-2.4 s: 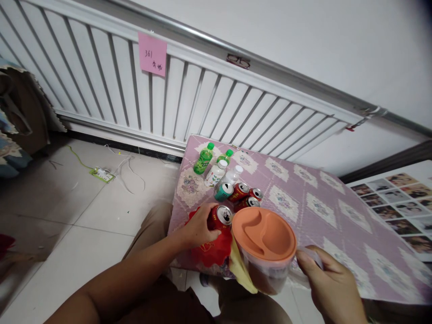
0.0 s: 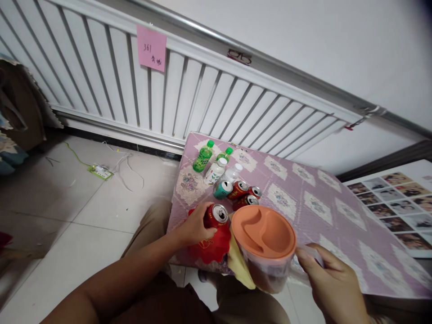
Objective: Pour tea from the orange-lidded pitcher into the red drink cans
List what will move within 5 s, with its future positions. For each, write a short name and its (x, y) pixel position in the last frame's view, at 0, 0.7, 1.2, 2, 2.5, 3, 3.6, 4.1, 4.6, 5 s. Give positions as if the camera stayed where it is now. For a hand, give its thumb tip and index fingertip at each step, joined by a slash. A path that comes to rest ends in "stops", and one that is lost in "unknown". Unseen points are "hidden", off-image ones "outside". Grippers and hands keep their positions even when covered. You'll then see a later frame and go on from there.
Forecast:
right hand: (294, 246)/(297, 258) (292, 246)/(297, 259) (289, 246)/(294, 257) (287, 246)/(291, 257) (287, 246)/(290, 257) stops

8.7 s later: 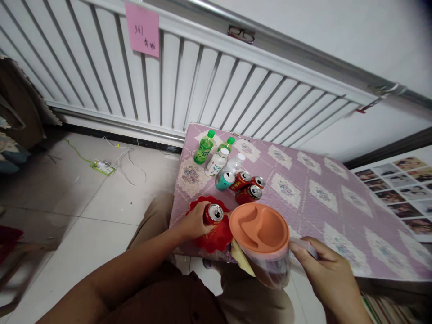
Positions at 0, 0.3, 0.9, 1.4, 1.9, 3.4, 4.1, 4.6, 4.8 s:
right hand: (287, 240)/(294, 253) (286, 240)/(294, 254) (285, 239)/(293, 255) (284, 241)/(292, 255) (282, 240)/(288, 254) (280, 240)/(286, 253) (278, 239)/(283, 250) (279, 239)/(286, 253) (283, 241)/(288, 254)

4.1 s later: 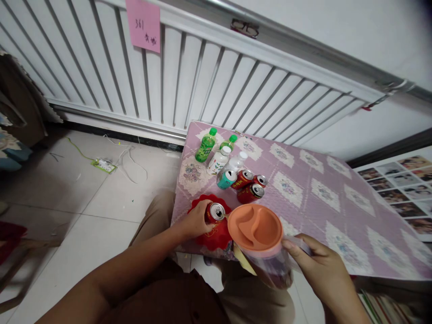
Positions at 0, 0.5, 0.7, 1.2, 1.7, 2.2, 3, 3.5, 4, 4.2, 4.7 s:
orange-lidded pitcher: (259, 243) (258, 243) (261, 244) (278, 247) (285, 236) (297, 239) (324, 257) (324, 256) (303, 229) (287, 218) (280, 211)
red drink can: (215, 214) (215, 214) (215, 214) (220, 214) (212, 206) (211, 210) (214, 217) (213, 213) (208, 214) stops
left hand: (214, 225)/(214, 204) (214, 226)/(215, 204) (215, 226)/(215, 205) (219, 225)/(220, 206) (215, 218)/(212, 195) (214, 222)/(210, 198) (216, 228)/(215, 205) (217, 223)/(215, 202) stops
right hand: (281, 238)/(286, 249) (282, 238)/(289, 252) (286, 240)/(291, 253) (313, 249)/(319, 266) (323, 249)/(322, 265) (339, 260)/(333, 274) (355, 278)/(346, 291) (352, 279)/(347, 289) (332, 252)/(327, 257) (313, 238)/(309, 246) (303, 229)/(299, 238)

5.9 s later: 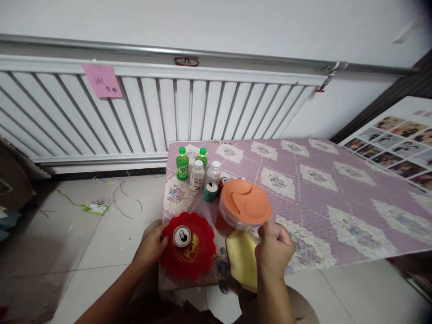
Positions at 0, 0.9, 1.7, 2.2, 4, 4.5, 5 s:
orange-lidded pitcher: (242, 209) (228, 201) stops
red drink can: (182, 240) (182, 240) (186, 238) (195, 243) (270, 195) stops
left hand: (167, 236)/(173, 223) (172, 237)/(175, 223) (177, 244)/(178, 227) (174, 225)/(178, 216) (186, 203)/(187, 202) stops
right hand: (263, 220)/(263, 232) (247, 209)/(246, 220) (181, 255)/(188, 226) (186, 264)/(199, 228) (267, 196)/(284, 189) (250, 187)/(254, 180) (242, 176)/(245, 173)

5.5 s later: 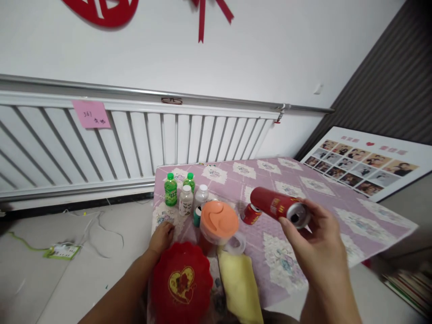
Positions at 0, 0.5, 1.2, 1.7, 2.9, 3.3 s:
red drink can: (279, 207) (201, 283) (179, 273) (181, 269) stops
right hand: (278, 215)/(297, 199) (205, 298)/(204, 266) (180, 289)/(174, 250) (177, 284)/(190, 250) (177, 281)/(185, 254) (178, 281)/(185, 254)

